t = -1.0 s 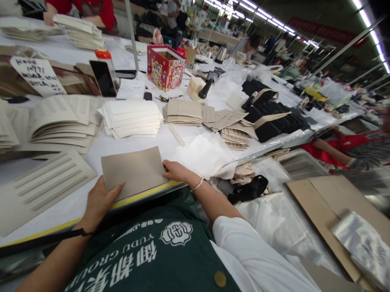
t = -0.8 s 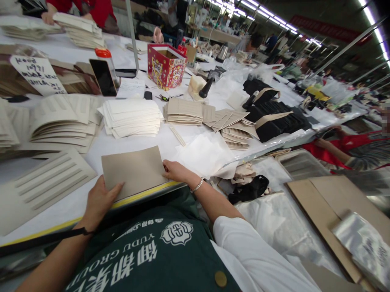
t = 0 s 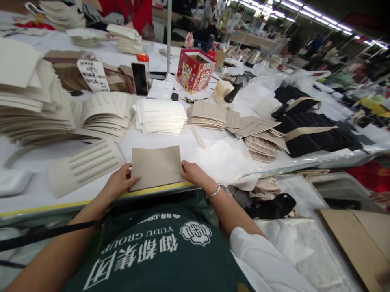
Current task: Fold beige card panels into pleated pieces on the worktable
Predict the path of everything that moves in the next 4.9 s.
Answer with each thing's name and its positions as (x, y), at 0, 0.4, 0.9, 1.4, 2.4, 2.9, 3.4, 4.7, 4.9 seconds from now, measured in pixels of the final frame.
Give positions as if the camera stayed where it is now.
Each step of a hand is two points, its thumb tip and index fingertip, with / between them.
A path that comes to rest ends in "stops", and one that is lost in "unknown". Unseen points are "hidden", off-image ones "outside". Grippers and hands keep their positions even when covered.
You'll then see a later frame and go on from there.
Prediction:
left hand: (141, 176)/(137, 167) (138, 178)/(135, 168) (137, 177)/(137, 162) (176, 185)/(181, 180) (180, 174)/(179, 171) (180, 174)/(181, 170) (156, 189)/(160, 182) (160, 182)/(161, 179) (158, 182)/(152, 179)
right hand: (183, 172)/(182, 169) (183, 174)/(182, 171) (183, 173)/(182, 170) (182, 165)/(184, 168) (181, 153)/(181, 155) (179, 148)/(179, 148) (173, 181)/(167, 178) (165, 180)/(162, 178) (167, 182)/(169, 177)

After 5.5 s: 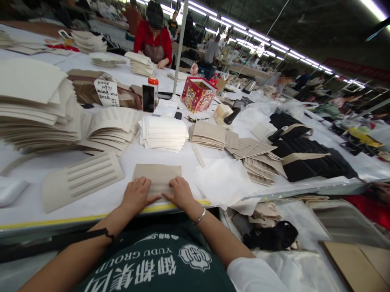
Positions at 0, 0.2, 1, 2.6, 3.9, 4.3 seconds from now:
cream creasing stick: (198, 156) (198, 156) (198, 156) (192, 152) (193, 162) (156, 160)
left hand: (159, 193)/(152, 186) (160, 190)/(158, 183) (151, 176)/(147, 174) (150, 190)/(146, 176) (149, 191)/(145, 176) (144, 194)/(143, 178)
right hand: (163, 193)/(168, 186) (164, 187)/(164, 183) (169, 176)/(170, 175) (198, 159)/(199, 155) (182, 163)/(181, 165) (148, 165)/(147, 167)

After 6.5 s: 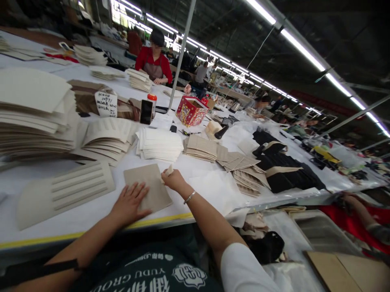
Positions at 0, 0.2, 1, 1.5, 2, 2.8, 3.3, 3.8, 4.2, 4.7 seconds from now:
beige card panel: (148, 187) (147, 188) (148, 189) (148, 190) (148, 189) (148, 190) (146, 191) (146, 192) stops
cream creasing stick: (169, 171) (163, 164) (161, 167) (161, 175) (169, 190) (155, 168) (158, 184) (158, 200) (148, 174) (146, 175)
left hand: (149, 210)/(148, 189) (149, 209)/(148, 189) (149, 210)/(149, 190) (148, 211)/(150, 191) (149, 211)/(150, 191) (149, 212)/(149, 191) (145, 215)/(142, 189) (145, 216)/(142, 189) (145, 217)/(142, 189) (136, 221)/(136, 189)
right hand: (162, 174)/(162, 179) (160, 167)/(159, 173) (156, 169)/(155, 175) (156, 177)/(157, 182) (161, 190)/(161, 198) (151, 170)/(150, 176) (152, 186)/(152, 191) (151, 202)/(151, 209) (143, 179)/(143, 185) (141, 178)/(142, 185)

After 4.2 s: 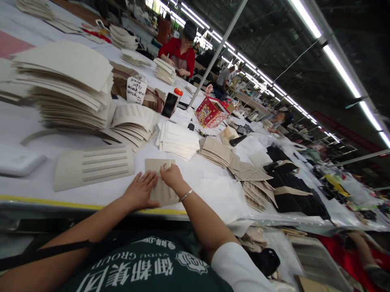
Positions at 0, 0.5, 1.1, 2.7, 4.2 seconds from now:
cream creasing stick: (167, 165) (165, 165) (161, 165) (165, 210) (168, 176)
left hand: (158, 204)/(158, 178) (150, 206)/(152, 177) (152, 206)/(151, 175) (141, 180)/(149, 170) (153, 201)/(150, 171)
right hand: (162, 169)/(161, 175) (160, 168)/(159, 174) (157, 168)/(155, 172) (159, 209)/(158, 217) (161, 189)/(160, 193)

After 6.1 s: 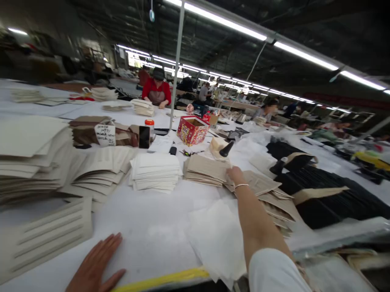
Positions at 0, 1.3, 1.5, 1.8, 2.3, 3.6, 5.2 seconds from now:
cream ribbed panel: (43, 239) (104, 253) (129, 246) (134, 233) (132, 230) (106, 230) (106, 230)
beige panel with white back: hidden (150, 167) (150, 164) (157, 165) (155, 156) (133, 246) (122, 261)
translucent white backing sheet: hidden hidden hidden hidden hidden (127, 252) (107, 272)
left hand: (120, 269)/(121, 240) (105, 286)/(110, 253) (125, 277)/(130, 247) (131, 257)/(136, 234) (107, 232)/(114, 215) (104, 268)/(110, 267) (100, 283)/(108, 253)
right hand: (228, 167)/(227, 168) (148, 199)/(151, 194) (146, 178)/(148, 176) (144, 166)/(144, 167) (153, 160)/(151, 162) (115, 274)/(110, 282) (113, 265)/(113, 265)

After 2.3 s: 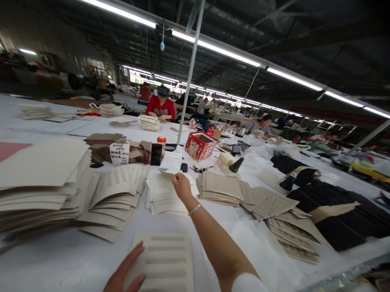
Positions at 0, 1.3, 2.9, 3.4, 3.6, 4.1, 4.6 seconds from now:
cream ribbed panel: (161, 264) (139, 265) stops
beige panel with white back: (177, 176) (173, 286) outside outside outside outside outside
translucent white backing sheet: hidden outside outside outside (239, 275) outside outside
left hand: (136, 267)/(139, 245) outside outside unknown
right hand: (174, 180)/(172, 182) outside outside (191, 253)/(197, 258) (229, 228)/(235, 238) (287, 265)/(285, 245) outside

